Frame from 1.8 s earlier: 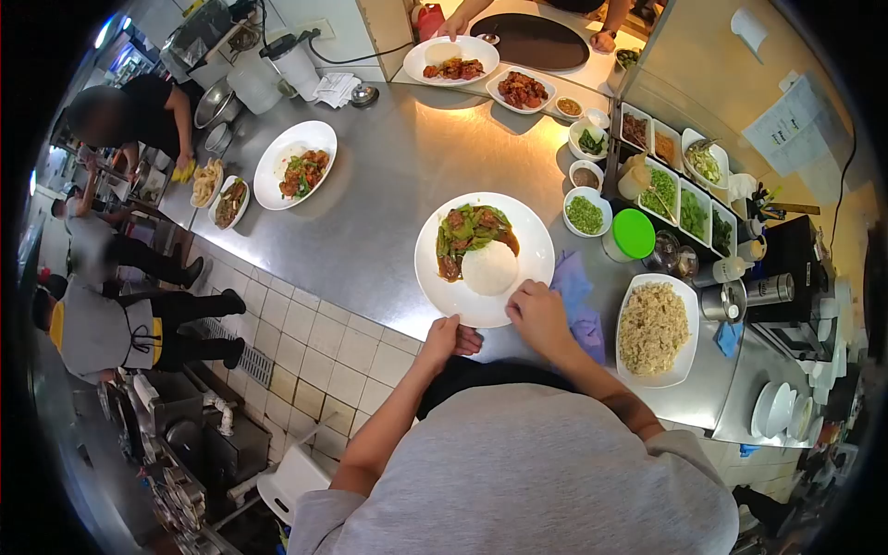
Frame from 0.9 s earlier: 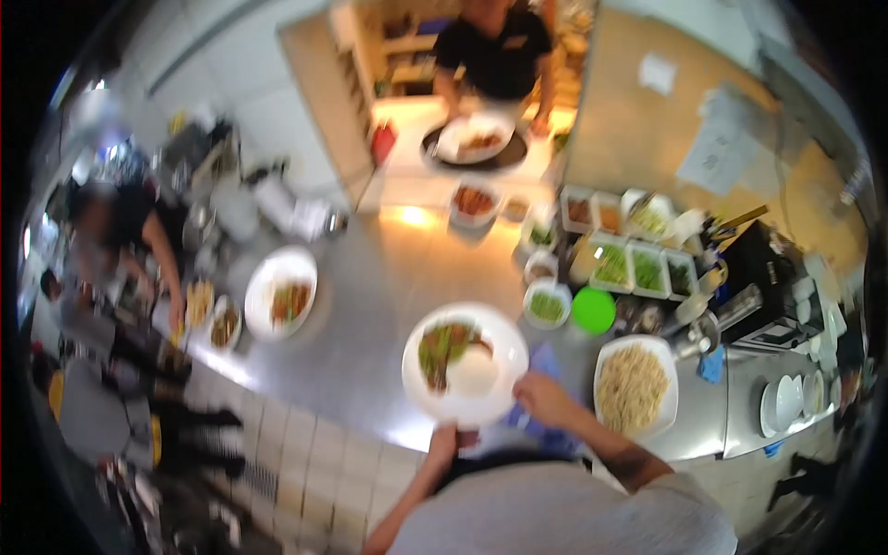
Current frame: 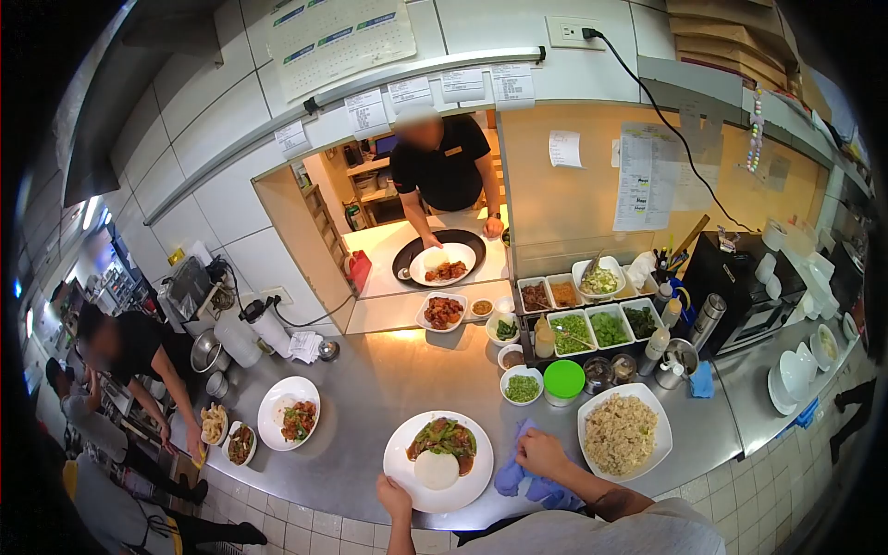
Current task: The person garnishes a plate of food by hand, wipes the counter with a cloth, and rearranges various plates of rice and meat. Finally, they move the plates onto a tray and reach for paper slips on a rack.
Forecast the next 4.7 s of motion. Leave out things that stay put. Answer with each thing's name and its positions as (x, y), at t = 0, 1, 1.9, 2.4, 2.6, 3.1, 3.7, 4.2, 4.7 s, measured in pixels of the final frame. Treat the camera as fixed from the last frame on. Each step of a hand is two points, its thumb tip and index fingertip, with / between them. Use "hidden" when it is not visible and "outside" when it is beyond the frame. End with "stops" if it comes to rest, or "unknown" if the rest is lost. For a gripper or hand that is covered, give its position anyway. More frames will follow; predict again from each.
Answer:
white plate of rice with beef and green vegetables: (438, 461) (439, 461) (438, 459) (444, 472) (444, 472) (443, 472) (445, 471) (454, 472) (454, 466)
left hand: (389, 477)/(391, 477) (389, 477)/(392, 478) (389, 477)/(392, 477) (389, 468)/(391, 465) (388, 468)/(389, 467) (394, 493)/(400, 494) (395, 487)/(397, 486) (402, 459)/(404, 455) (405, 444)/(407, 436)
right hand: (521, 455)/(524, 451) (515, 457)/(519, 452) (516, 454)/(520, 451) (516, 449)/(520, 447) (517, 449)/(520, 448) (509, 445)/(513, 445) (503, 447)/(505, 448) (495, 424)/(497, 427) (489, 414)/(489, 418)

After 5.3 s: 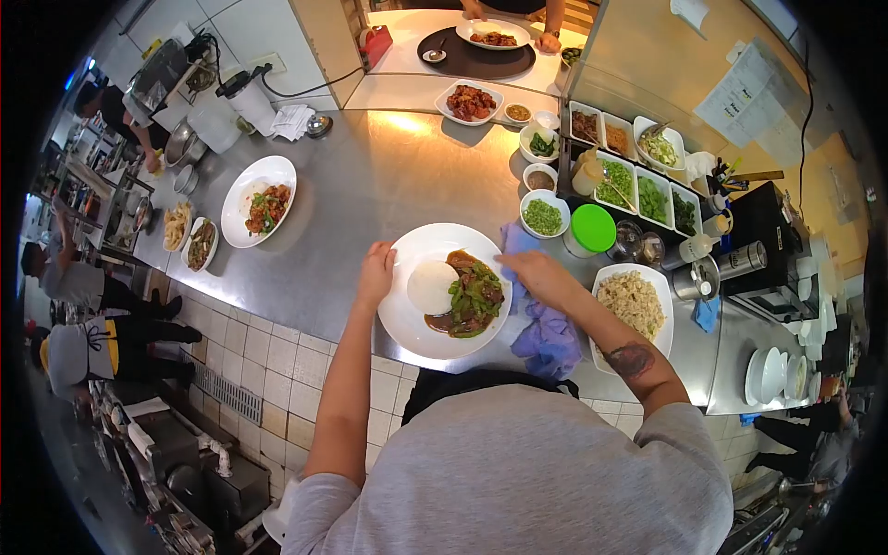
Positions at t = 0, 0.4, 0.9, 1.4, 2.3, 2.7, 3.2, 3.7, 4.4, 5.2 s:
white plate of rice with beef and green vegetables: (444, 290) (443, 290) (453, 285) (451, 282) (426, 226) (427, 219) (429, 216) (446, 171) stops
white plate of rice with fried chicken and scallions: (259, 201) (259, 201) (259, 201) (259, 201) (259, 201) (259, 201) (259, 201) (259, 201) (262, 204) (390, 298)
squeeze bottle of tan sauce: (587, 175) (587, 175) (587, 175) (587, 175) (585, 168) (528, 173) (503, 180) (593, 170) (589, 177) (589, 177)
right hand: (517, 273)/(505, 264) (514, 287)/(509, 281) (526, 296)/(521, 296) (537, 284)/(534, 282) (570, 174)/(596, 160) (501, 180)/(488, 171) (501, 194)/(501, 161) (579, 171)/(603, 163) (427, 281)/(428, 273) (450, 308)/(446, 296)

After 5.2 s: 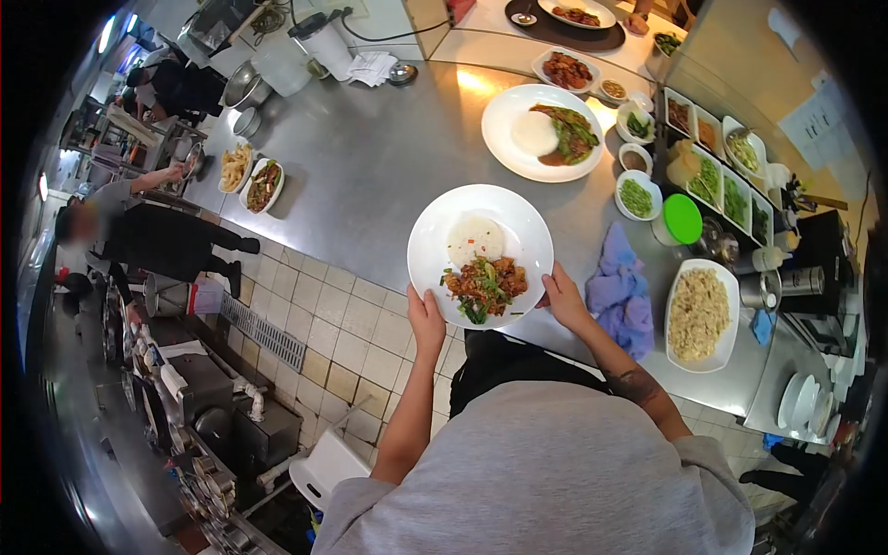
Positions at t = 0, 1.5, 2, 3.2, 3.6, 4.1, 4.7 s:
white plate of rice with fried chicken and scallions: (480, 257) (596, 288) stops
left hand: (428, 290)/(424, 279) (562, 335)/(567, 317) (583, 331)/(571, 318) (580, 319)/(567, 312) stops
right hand: (543, 276)/(539, 263) (629, 321)/(640, 301) (630, 338)/(649, 303) (626, 357)/(628, 348) (633, 300)/(631, 293) (628, 309)/(632, 302) (632, 315)/(635, 309)

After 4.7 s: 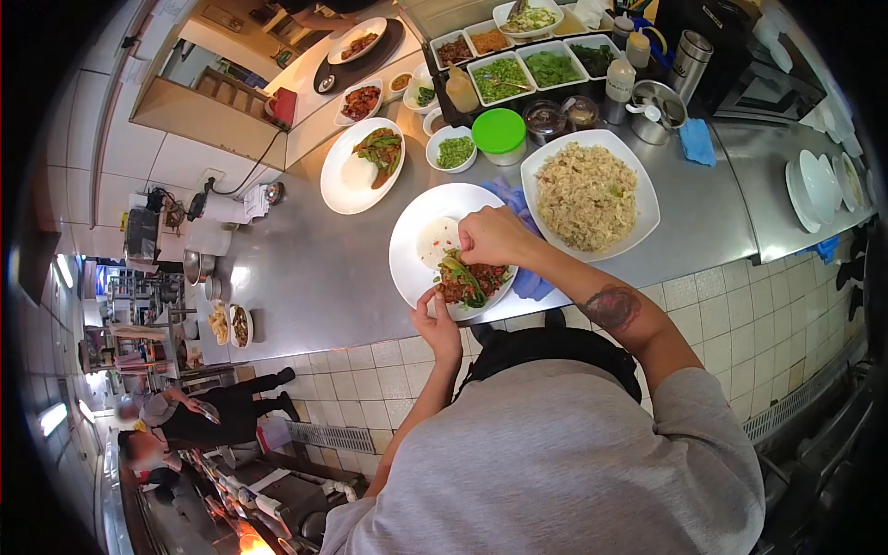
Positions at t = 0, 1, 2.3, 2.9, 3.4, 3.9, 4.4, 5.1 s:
piece of fried chicken: hidden hidden hidden (472, 244) (489, 237) (485, 237) (492, 261) (488, 253)
left hand: (439, 294)/(436, 292) (434, 295)/(432, 293) (444, 292)/(441, 292) (442, 294)/(441, 298) (442, 301)/(442, 301) (440, 306)/(429, 299) (419, 319)/(411, 307) (431, 311)/(431, 310)
right hand: (471, 258)/(473, 250) (462, 261)/(461, 242) (473, 252)/(479, 243) (483, 243)/(493, 238) (500, 242)/(508, 237) (497, 237)/(505, 232) (505, 264)/(513, 257) (503, 257)/(513, 251)

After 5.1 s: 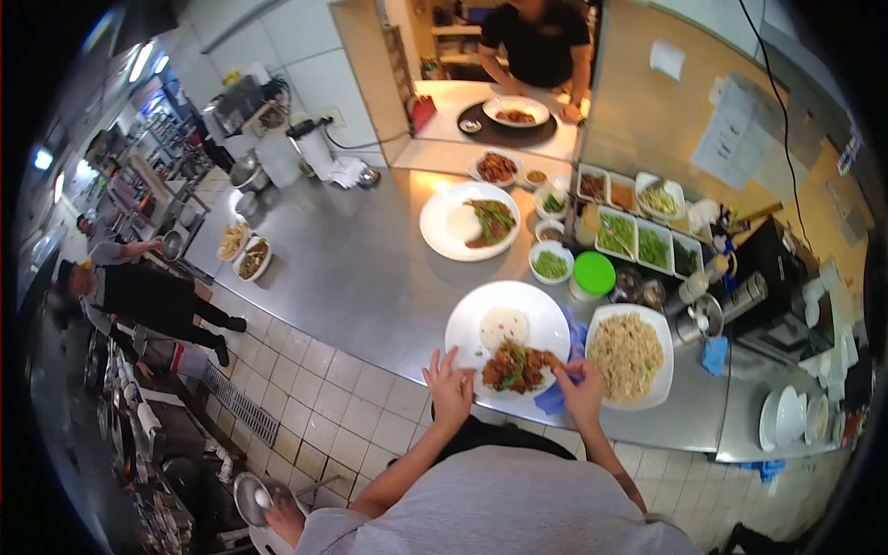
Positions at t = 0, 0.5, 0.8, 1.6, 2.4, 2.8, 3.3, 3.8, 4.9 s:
small square white dish of red glazed meat: (497, 168) (497, 168) (497, 168) (497, 168) (497, 168) (497, 168) (497, 170) (441, 157) (430, 173)
left hand: (472, 378)/(471, 377) (469, 370)/(457, 345) (431, 331)/(415, 312) (418, 334)/(406, 318) (407, 322)/(397, 311) (432, 179)/(423, 170) (471, 168)/(471, 157) (420, 168)/(410, 156) (413, 186)/(400, 186)
right hand: (560, 371)/(568, 370) (558, 368)/(567, 369) (544, 380)/(557, 380) (547, 351)/(554, 339) (573, 345)/(575, 323) (582, 353)/(593, 334) (548, 355)/(563, 343) (548, 329)/(559, 313) (502, 321)/(503, 324)

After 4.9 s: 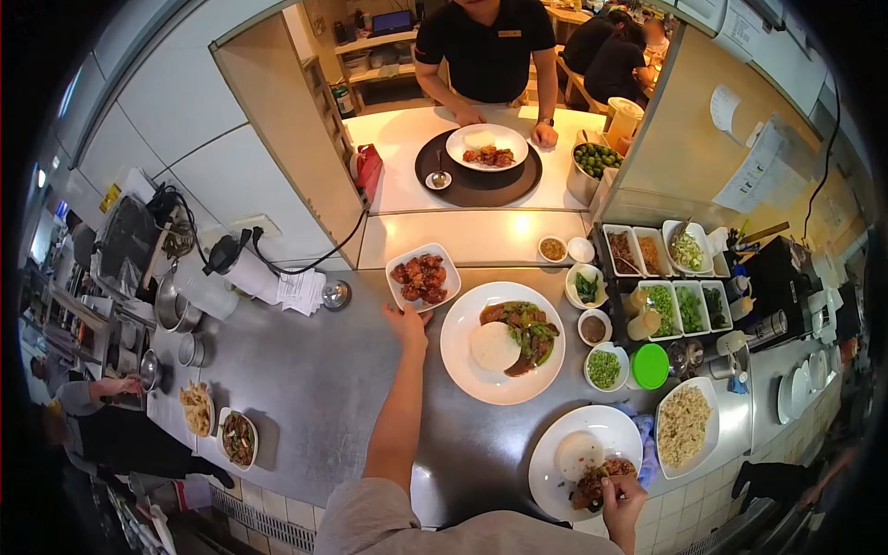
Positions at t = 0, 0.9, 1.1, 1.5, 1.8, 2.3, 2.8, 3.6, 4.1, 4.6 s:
white plate of rice with fried chicken and scallions: (586, 463) (586, 463) (586, 463) (586, 463) (586, 463) (586, 463) (586, 463) (586, 463) (565, 473) (500, 487)
small square white dish of red glazed meat: (422, 277) (422, 278) (422, 278) (423, 278) (432, 261) (475, 229) (611, 313) stops
left hand: (407, 304)/(386, 302) (390, 323)/(391, 321) (394, 322)/(388, 320) (397, 305)/(382, 298) (411, 282)/(394, 275) (452, 237)/(425, 237) (445, 384)/(424, 365) (557, 520)/(535, 512) (528, 518)/(522, 505) (450, 533)/(440, 518)
right hand: (606, 483)/(608, 485) (610, 479)/(610, 486) (610, 481)/(610, 488) (628, 481)/(629, 480) (638, 484)/(645, 474) (658, 492)/(666, 483) (635, 481)/(645, 470) (629, 501)/(632, 492) (668, 476)/(669, 476) (644, 488)/(646, 486)

